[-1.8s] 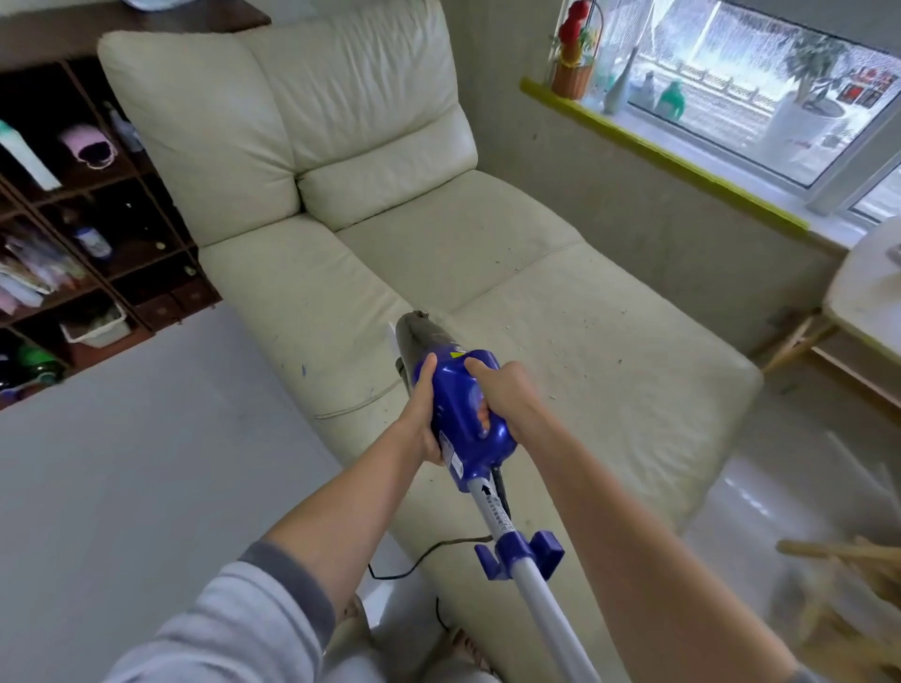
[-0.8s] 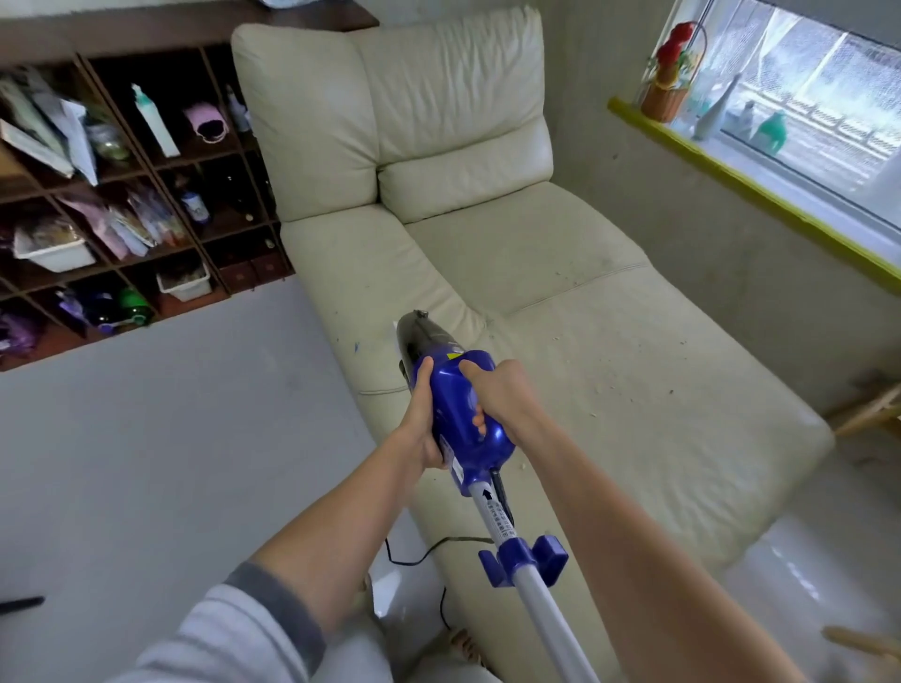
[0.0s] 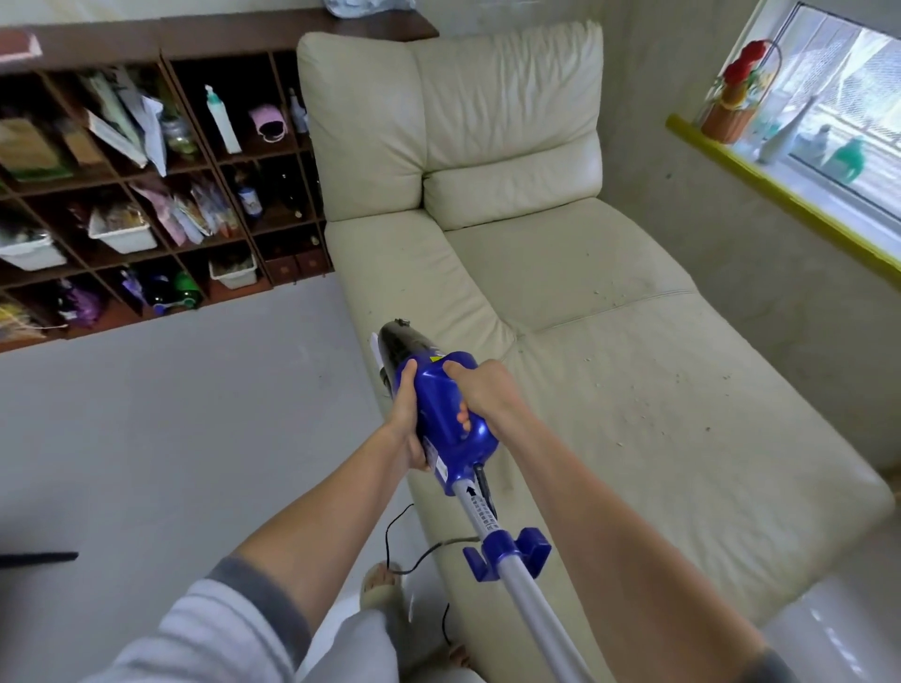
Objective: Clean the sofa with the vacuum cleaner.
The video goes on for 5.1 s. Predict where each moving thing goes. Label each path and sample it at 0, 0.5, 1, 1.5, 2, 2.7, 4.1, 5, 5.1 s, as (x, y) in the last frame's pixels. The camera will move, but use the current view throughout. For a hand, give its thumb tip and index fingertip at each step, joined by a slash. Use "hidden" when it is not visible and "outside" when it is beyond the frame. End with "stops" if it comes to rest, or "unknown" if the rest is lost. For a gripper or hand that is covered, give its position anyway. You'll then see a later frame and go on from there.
blue stick vacuum cleaner: (448, 427) (501, 374) (560, 404) (538, 428) (507, 483) (404, 532) (598, 511) (647, 546) (637, 554)
left hand: (424, 358)/(458, 409) (492, 309)/(512, 360) (563, 337)/(578, 391) (531, 357)/(554, 409) (493, 405)/(530, 467) (398, 444)/(433, 506) (587, 427)/(607, 483) (635, 455)/(658, 512) (624, 461)/(650, 521)
right hand: (452, 362)/(455, 401) (518, 319)/(517, 346) (587, 351)/(582, 378) (557, 368)/(555, 404) (521, 417)/(518, 453) (418, 463)/(413, 510) (619, 446)/(620, 490) (674, 478)/(675, 519) (664, 485)/(664, 526)

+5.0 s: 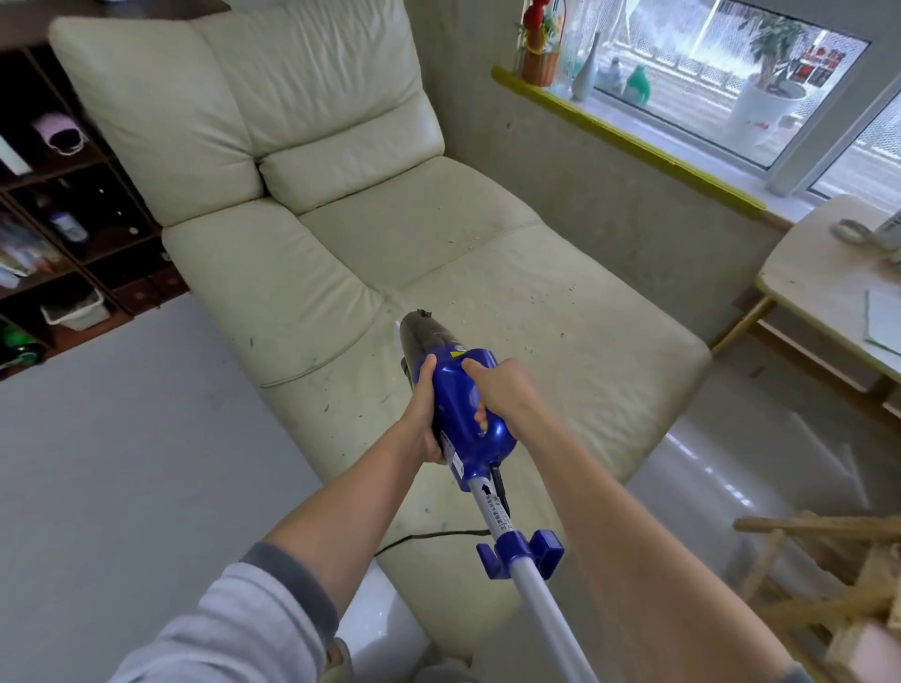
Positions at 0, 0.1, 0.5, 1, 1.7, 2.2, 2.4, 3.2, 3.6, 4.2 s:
blue stick vacuum cleaner: (465, 425) (456, 434) (400, 464) (210, 496) (194, 367) (290, 216) (311, 198) (375, 120) (397, 118) (411, 125)
left hand: (445, 355)/(476, 397) (435, 362)/(468, 406) (373, 391)/(413, 438) (174, 416)/(239, 458) (165, 294)/(218, 341) (275, 163)/(309, 205) (300, 152)/(329, 190) (385, 86)/(400, 129) (412, 101)/(413, 135) (426, 118)/(424, 143)
right hand: (470, 361)/(475, 394) (460, 369)/(467, 402) (398, 395)/(405, 432) (191, 423)/(196, 479) (181, 298)/(189, 338) (281, 171)/(284, 180) (306, 154)/(309, 158) (339, 127)/(363, 123) (372, 127)/(381, 129) (391, 129)/(391, 129)

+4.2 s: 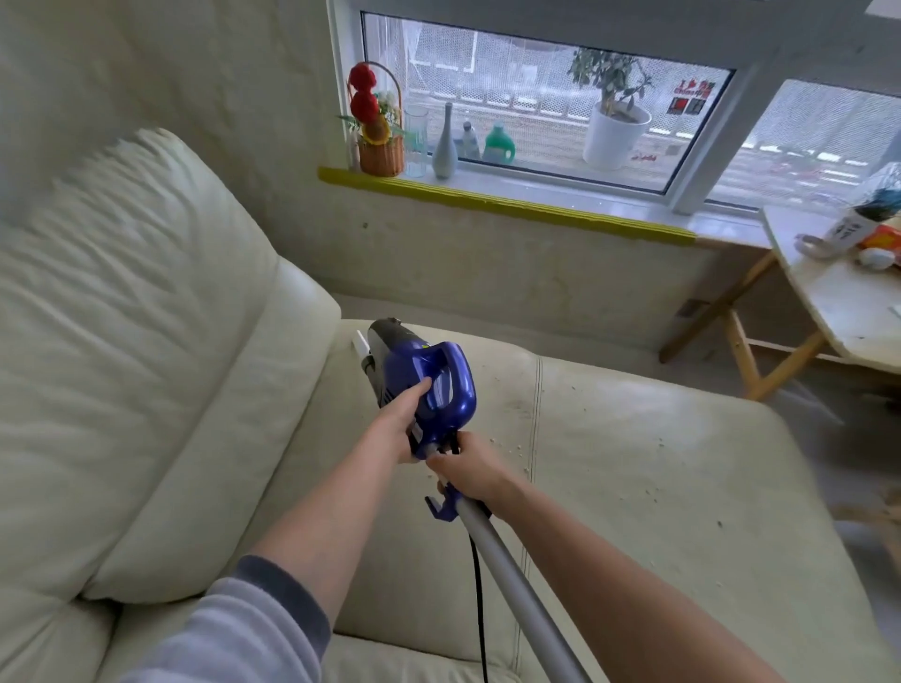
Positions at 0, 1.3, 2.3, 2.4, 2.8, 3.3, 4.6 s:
blue stick vacuum cleaner: (436, 411) (627, 486) (663, 514) (643, 511) (577, 499) (478, 478) (589, 521)
left hand: (444, 379)/(438, 403) (647, 461)/(612, 475) (689, 501)/(648, 512) (668, 496)/(629, 508) (594, 479)/(558, 488) (492, 454)/(467, 472) (591, 475)/(564, 494)
right hand: (437, 461)/(435, 460) (621, 548)/(615, 551) (657, 581)/(653, 584) (638, 575)/(637, 583) (575, 562)/(577, 574) (480, 541)/(484, 553) (601, 637)/(609, 636)

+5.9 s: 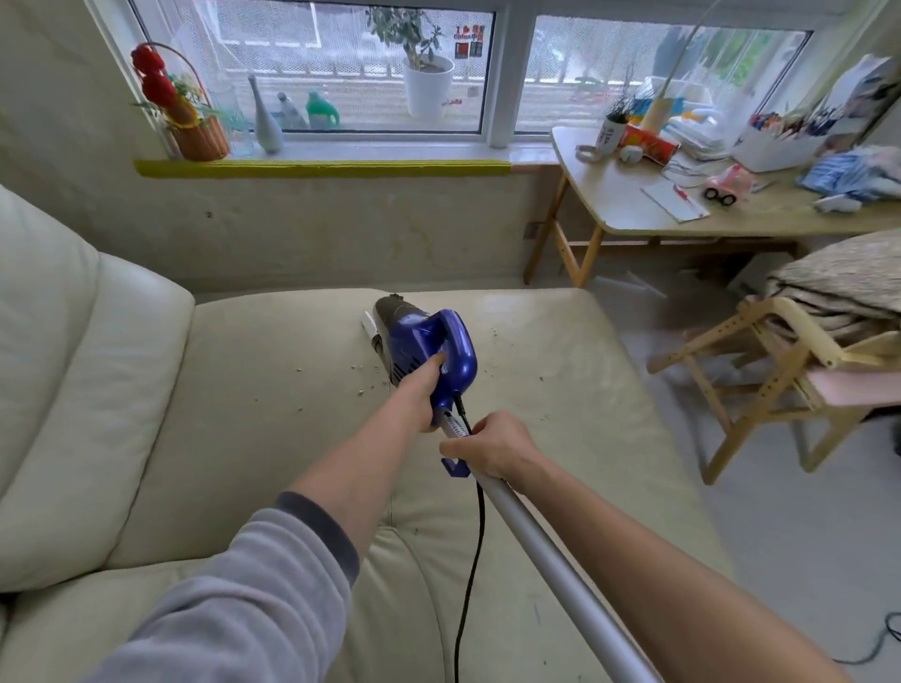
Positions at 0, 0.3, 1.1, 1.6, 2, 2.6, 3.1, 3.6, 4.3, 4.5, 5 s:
blue stick vacuum cleaner: (443, 373) (473, 383) (436, 402) (342, 421) (218, 433) (241, 409) (377, 415) (438, 427) (417, 447) (397, 460) (369, 469)
left hand: (457, 353)/(450, 378) (486, 366)/(473, 391) (453, 391)/(441, 408) (365, 409)/(354, 428) (248, 419)/(239, 443) (273, 397)/(268, 421) (401, 401)/(389, 424) (459, 416)/(444, 436) (437, 438)/(429, 454) (419, 448)/(410, 464) (393, 455)/(388, 471)
right hand: (445, 451)/(462, 453) (472, 463)/(488, 462) (445, 484)/(455, 478) (335, 514)/(345, 511) (213, 524)/(222, 514) (237, 491)/(248, 485) (374, 502)/(382, 500) (434, 518)/(443, 516) (421, 549)/(432, 544) (404, 567)/(415, 562) (376, 578)/(386, 573)

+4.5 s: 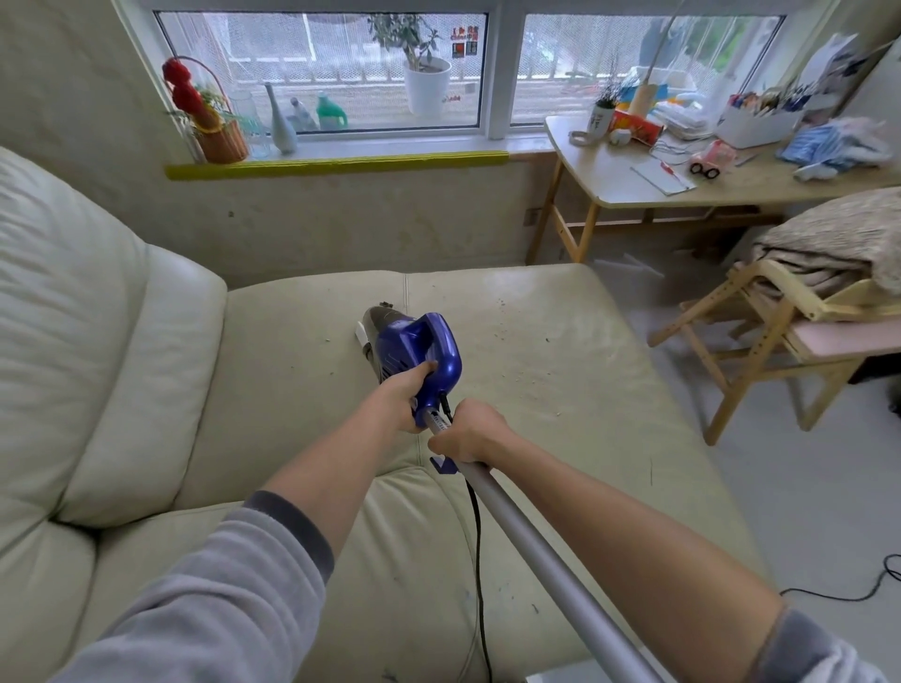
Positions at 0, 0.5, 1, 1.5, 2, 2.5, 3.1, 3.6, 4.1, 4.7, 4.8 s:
blue stick vacuum cleaner: (429, 372) (408, 378) (317, 386) (281, 400) (348, 385) (420, 383) (475, 384) (513, 392) (481, 377) (300, 423) (294, 429)
left hand: (445, 367)/(437, 386) (425, 372)/(420, 391) (334, 378)/(328, 399) (301, 388)/(298, 414) (365, 376)/(360, 400) (437, 374)/(427, 397) (494, 376)/(478, 397) (531, 391)/(515, 408) (495, 375)/(481, 391) (322, 410)/(316, 438) (317, 417)/(311, 446)
right hand: (442, 444)/(451, 437) (421, 451)/(429, 444) (330, 462)/(341, 453) (298, 469)/(305, 460) (358, 455)/(370, 450) (431, 459)/(441, 453) (481, 457)/(494, 455) (517, 469)/(530, 467) (487, 456)/(498, 454) (327, 502)/(338, 492) (323, 505)/(334, 495)

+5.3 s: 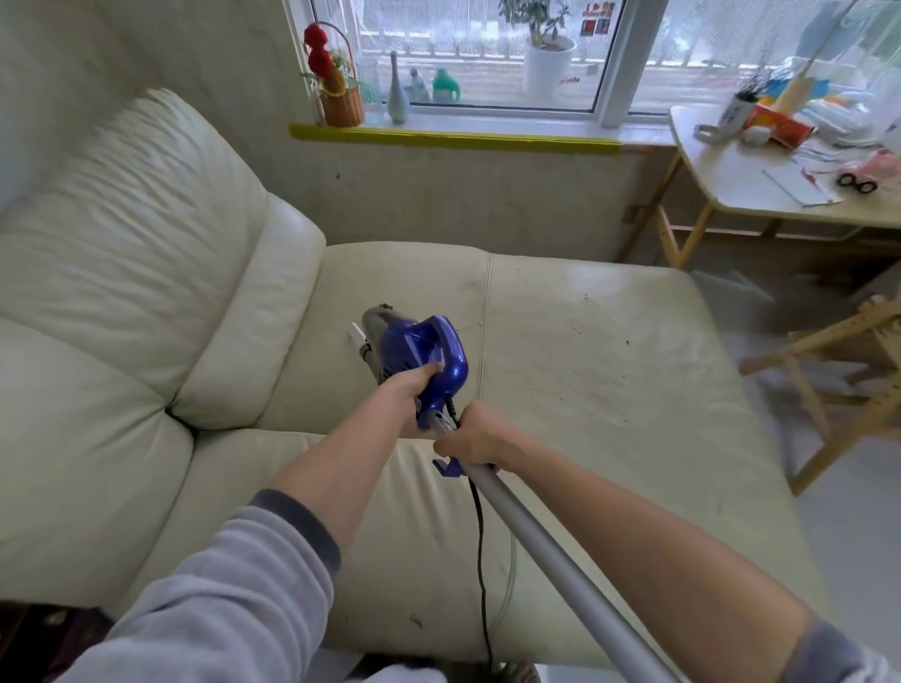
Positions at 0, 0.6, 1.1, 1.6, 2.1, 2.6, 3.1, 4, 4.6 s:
blue stick vacuum cleaner: (434, 375) (493, 391) (559, 396) (594, 403) (637, 435) (597, 411) (406, 408) (449, 413) (534, 435)
left hand: (452, 370)/(437, 393) (513, 385)/(497, 403) (580, 390)/(554, 410) (612, 402)/(584, 419) (653, 436)/(621, 446) (605, 404)/(579, 415) (424, 400)/(416, 421) (463, 405)/(452, 431) (550, 427)/(530, 447)
right hand: (440, 449)/(450, 445) (498, 473)/(509, 468) (557, 477)/(570, 475) (589, 485)/(604, 485) (638, 525)/(646, 521) (605, 509)/(619, 507) (421, 492)/(431, 486) (459, 497)/(472, 498) (545, 531)/(558, 527)

